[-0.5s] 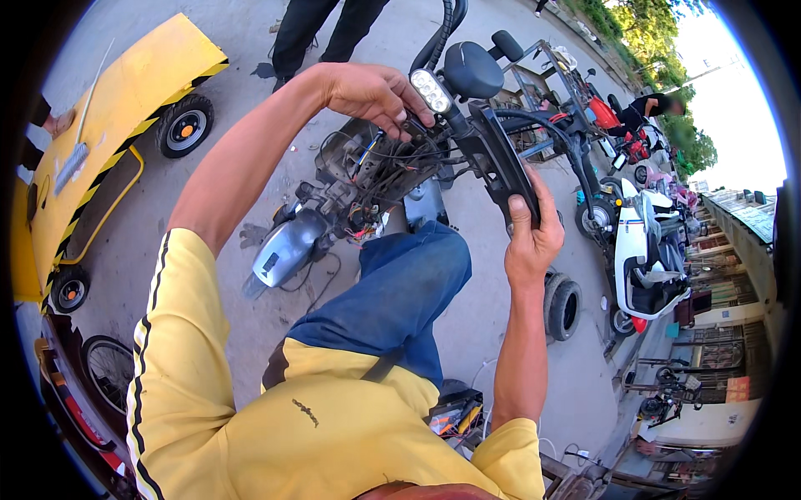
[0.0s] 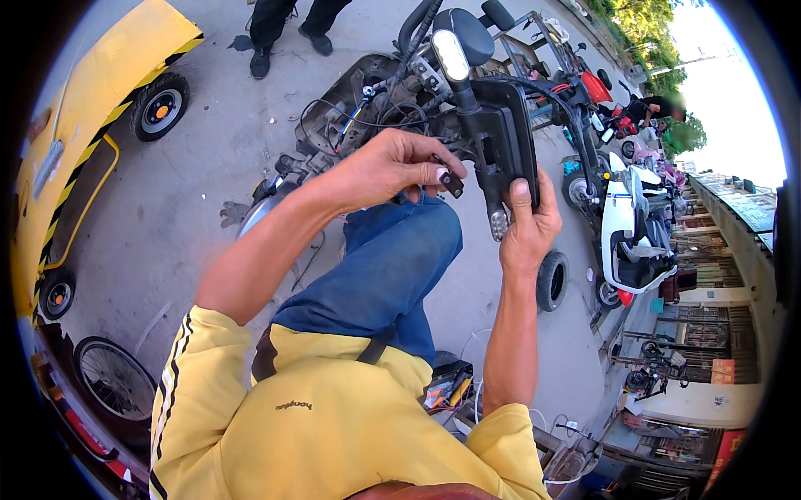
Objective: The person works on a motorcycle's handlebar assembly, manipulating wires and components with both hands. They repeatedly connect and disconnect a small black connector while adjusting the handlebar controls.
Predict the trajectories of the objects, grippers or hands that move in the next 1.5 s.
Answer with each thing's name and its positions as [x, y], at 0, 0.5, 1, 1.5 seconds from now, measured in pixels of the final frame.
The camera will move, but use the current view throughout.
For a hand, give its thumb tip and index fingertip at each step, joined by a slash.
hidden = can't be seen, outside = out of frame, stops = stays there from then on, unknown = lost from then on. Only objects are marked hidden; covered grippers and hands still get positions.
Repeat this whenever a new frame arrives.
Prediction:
black dashboard unit with turn signals: [494, 137] [498, 159] [481, 178] [475, 192]
left hand: [445, 176]/[458, 176] [454, 182]/[449, 166] [446, 185]/[432, 182] [445, 202]/[438, 190]
right hand: [520, 179]/[523, 157] [516, 198]/[505, 183] [495, 214]/[486, 199] [484, 228]/[480, 212]

